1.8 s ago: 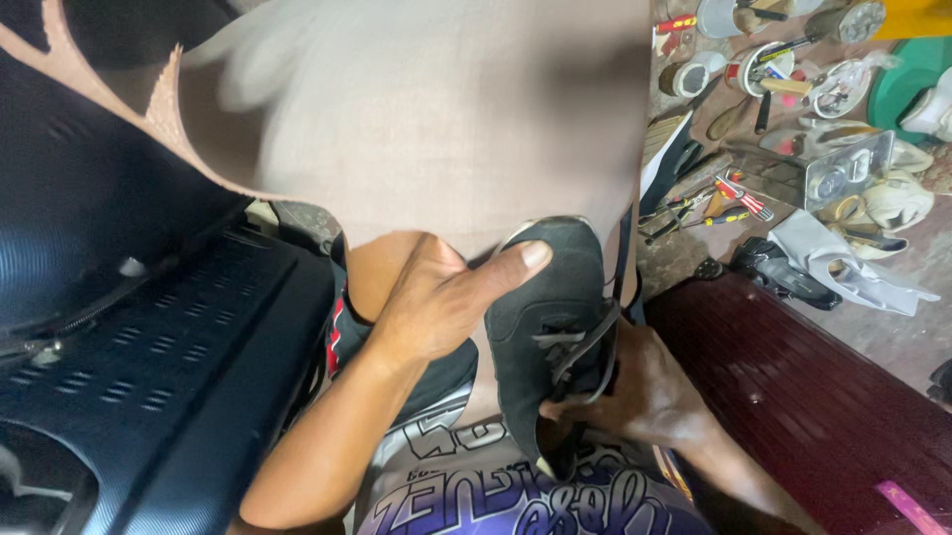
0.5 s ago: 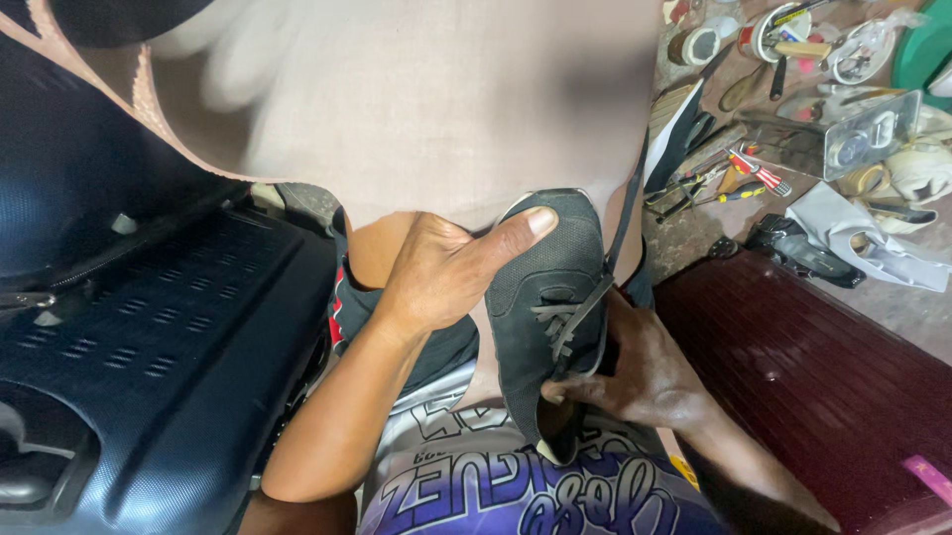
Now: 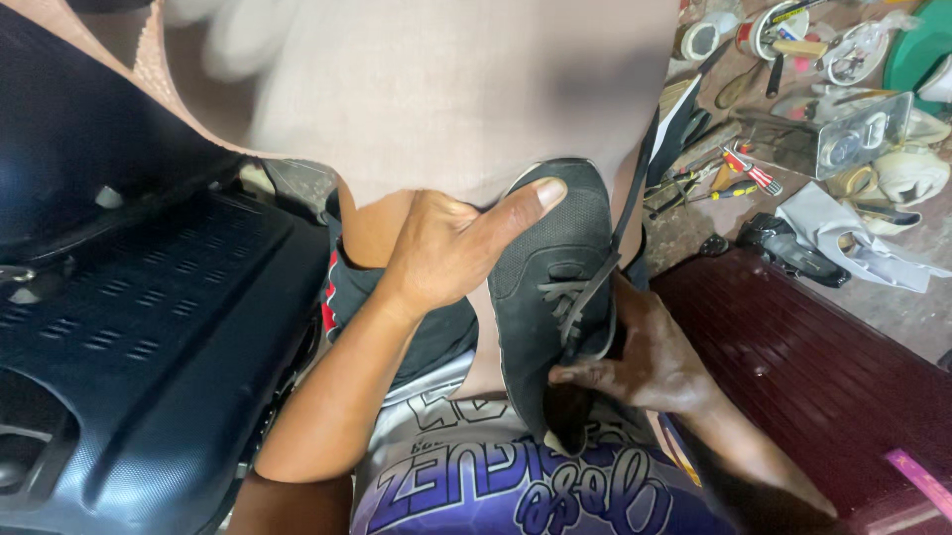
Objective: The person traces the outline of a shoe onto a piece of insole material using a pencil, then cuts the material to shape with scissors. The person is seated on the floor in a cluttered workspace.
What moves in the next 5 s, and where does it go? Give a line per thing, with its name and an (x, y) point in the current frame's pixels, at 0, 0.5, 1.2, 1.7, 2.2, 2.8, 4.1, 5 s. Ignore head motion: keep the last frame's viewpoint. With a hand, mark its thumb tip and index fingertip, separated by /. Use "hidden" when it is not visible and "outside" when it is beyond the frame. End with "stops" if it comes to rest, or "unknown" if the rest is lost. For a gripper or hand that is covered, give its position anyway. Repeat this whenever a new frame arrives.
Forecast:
thin yellow pencil: hidden hidden (751, 276) (694, 254) (653, 200) (737, 287) (606, 203) (591, 194)
left hand: (546, 199)/(501, 260) (549, 178)/(504, 247) (540, 189)/(474, 265) (547, 186)/(539, 220) (549, 182)/(511, 258) (553, 182)/(486, 262) (555, 172)/(517, 242) (547, 172)/(491, 249)
right hand: (554, 385)/(566, 271) (552, 382)/(575, 260) (873, 205)/(775, 230) (868, 153)/(756, 240) (876, 209)/(744, 224) (695, 210)/(695, 206) (580, 204)/(608, 195) (570, 200)/(594, 192)

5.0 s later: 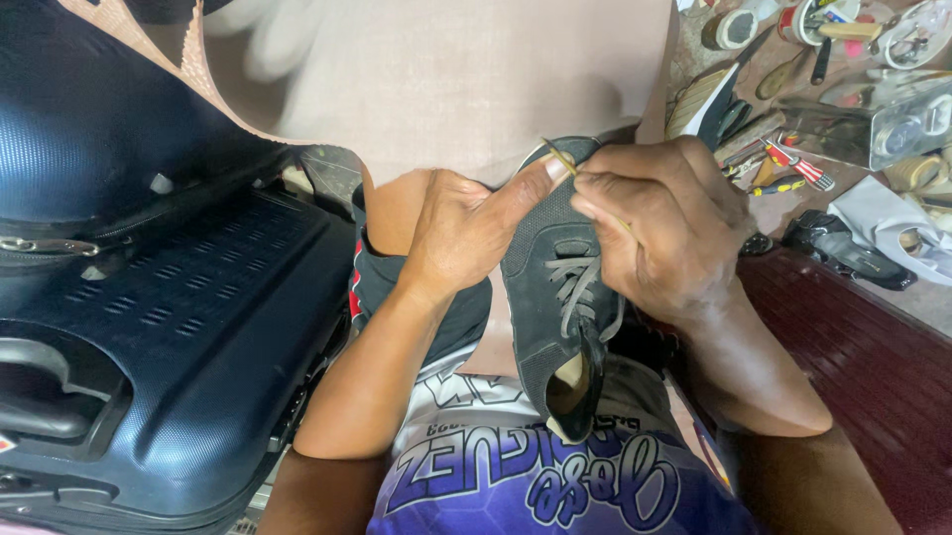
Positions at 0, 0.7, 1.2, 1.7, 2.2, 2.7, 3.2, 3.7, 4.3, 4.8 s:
black lace-up sneaker: (559, 275) (558, 284) (520, 319) (525, 311) (544, 291) stops
large beige sheet of insole material: (461, 82) (460, 86) (435, 96) (439, 69) (454, 54) stops
thin yellow pencil: (589, 187) hidden hidden hidden (628, 151) (559, 134) (560, 136) (562, 131) (565, 137) (566, 142)
left hand: (552, 167)/(497, 243) (559, 168)/(539, 227) (518, 183)/(535, 174) (519, 165)/(533, 156) (534, 160)/(545, 190) (541, 159)/(543, 206) (541, 161)/(542, 210) (541, 159)/(537, 212) (537, 153)/(530, 210) (539, 154)/(536, 201)
right hand: (570, 193)/(592, 185) (650, 55)/(655, 74) (576, 135)/(615, 141) (742, 123)/(699, 115) (629, 154)/(619, 144) (587, 153)/(592, 137) (589, 158)/(586, 151) (572, 157)/(579, 149) (566, 168)/(568, 158) (575, 178)/(578, 165)

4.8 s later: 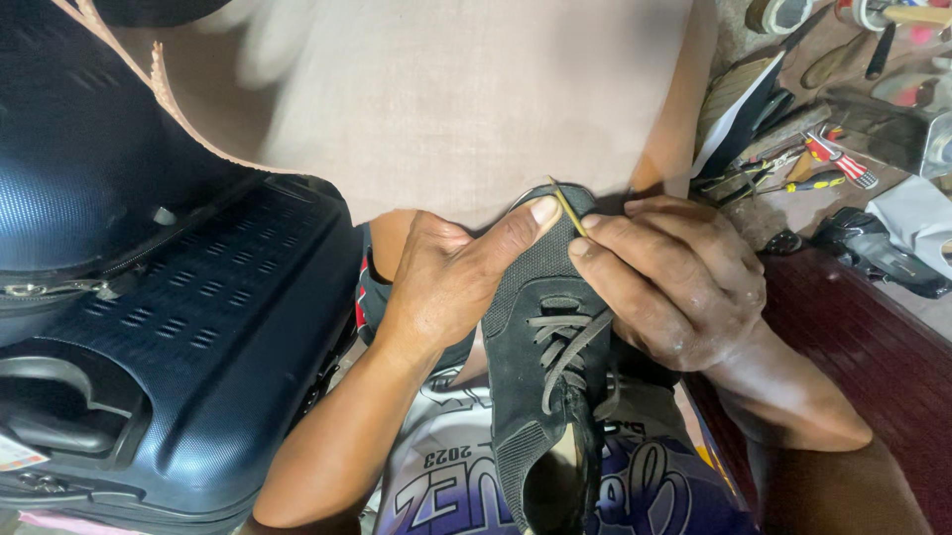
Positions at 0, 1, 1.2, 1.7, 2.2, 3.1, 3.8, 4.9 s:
large beige sheet of insole material: (458, 101) (437, 100) (436, 97) (457, 90) (451, 94) (436, 119) (452, 116) (444, 100)
thin yellow pencil: (570, 211) (602, 215) (613, 229) (667, 300) (681, 256) hidden hidden (650, 294)
left hand: (544, 208)/(541, 253) (542, 202)/(546, 230) (540, 207)/(549, 220) (527, 233)/(524, 175) (549, 218)/(557, 202) (528, 237)/(534, 194) (538, 223)/(549, 193) (538, 212)/(546, 193)
right hand: (579, 247)/(581, 241) (610, 253)/(605, 248) (639, 273)/(628, 260) (685, 335)/(706, 339) (682, 266)/(693, 258) (596, 200)/(603, 203) (637, 178)/(637, 209) (624, 259)/(649, 264)

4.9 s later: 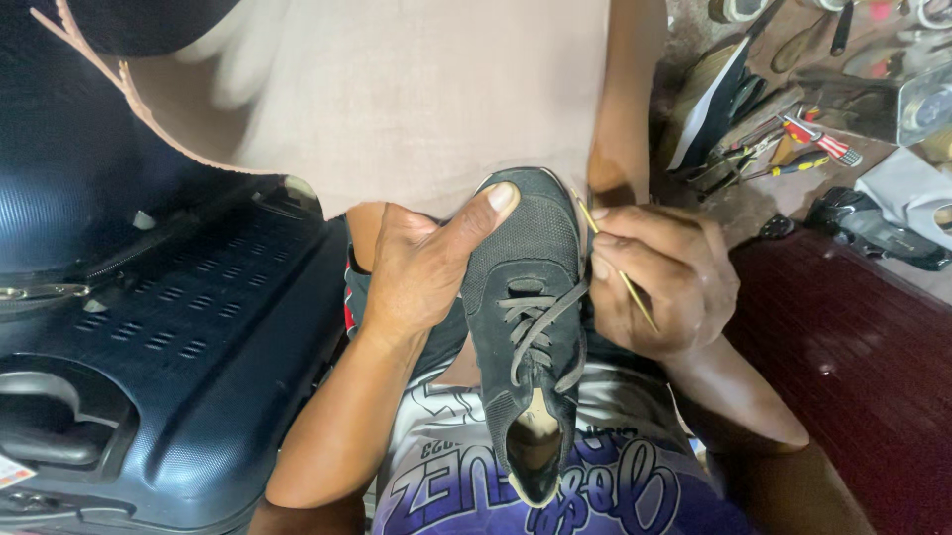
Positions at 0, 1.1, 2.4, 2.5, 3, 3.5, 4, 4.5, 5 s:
large beige sheet of insole material: (409, 92) (414, 93) (402, 99) (405, 105) (410, 111) (421, 114) (429, 110) stops
thin yellow pencil: (617, 265) (598, 230) (640, 250) (641, 250) (547, 230) (504, 200) (515, 196) (522, 183) (551, 171)
left hand: (506, 194)/(514, 178) (511, 192)/(516, 182) (516, 197)/(525, 198) (517, 197)/(521, 228) (514, 197)/(515, 201) (517, 194)/(503, 236) (527, 192)/(498, 250) (523, 190)/(507, 249) (528, 189)/(470, 269)
right hand: (591, 234)/(613, 235) (578, 205)/(593, 212) (608, 232)/(610, 223) (617, 241)/(631, 226) (529, 221)/(524, 209) (528, 206)/(521, 204) (530, 207)/(537, 211) (530, 198)/(540, 204) (571, 198)/(584, 199)

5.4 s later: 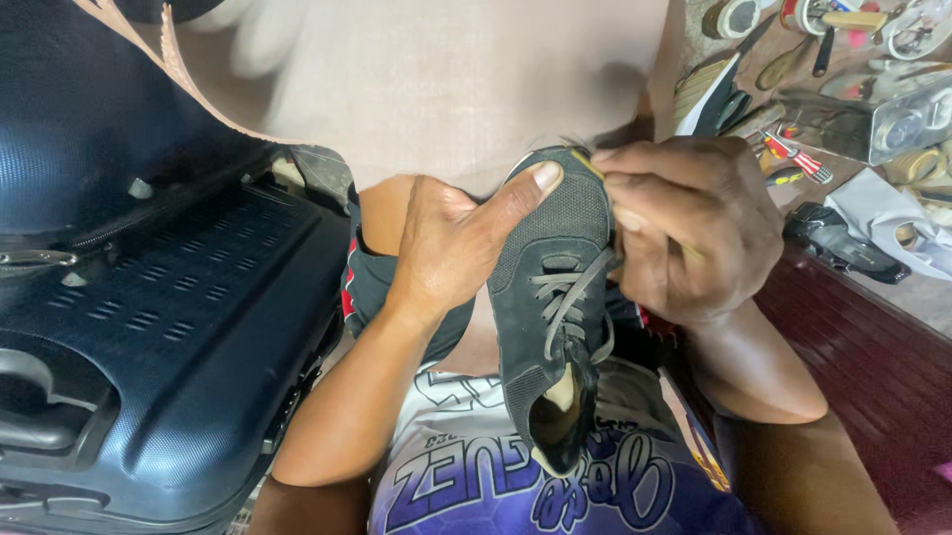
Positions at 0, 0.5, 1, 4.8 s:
black lace-up sneaker: (549, 293) (548, 296) (546, 294) (546, 224)
large beige sheet of insole material: (446, 82) (446, 85) (444, 84) (473, 250)
thin yellow pencil: (589, 165) (601, 165) (661, 202) hidden
left hand: (550, 174)/(538, 224) (550, 171)/(534, 227) (547, 175)/(512, 240) unknown
right hand: (609, 193)/(622, 186) (612, 180)/(631, 178) (642, 196)/(650, 190) (526, 337)/(593, 232)

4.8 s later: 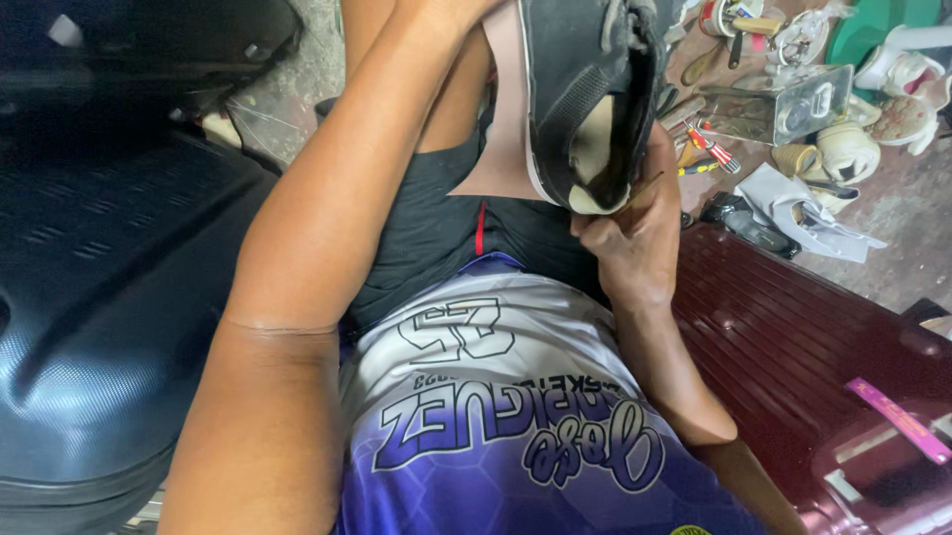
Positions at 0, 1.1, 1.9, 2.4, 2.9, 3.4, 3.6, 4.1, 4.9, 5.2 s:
black lace-up sneaker: (592, 82) (616, 97) (587, 115) (581, 68) (561, 100) (584, 81) (571, 64) (548, 80) (563, 122) (553, 113)
large beige sheet of insole material: (506, 119) (522, 123) (505, 97) outside outside outside outside (502, 67) (502, 69) (495, 55)
thin yellow pencil: hidden (683, 170) hidden hidden (594, 63) (529, 120) (501, 142) (480, 132) hidden hidden
right hand: (571, 200)/(626, 111) (593, 217)/(638, 129) (554, 241)/(618, 170) (711, 203)/(696, 184) (600, 64)/(599, 60) (513, 104)/(536, 94) (515, 130)/(531, 119) (498, 120)/(511, 112) (538, 51)/(568, 37) (528, 40)/(558, 31)

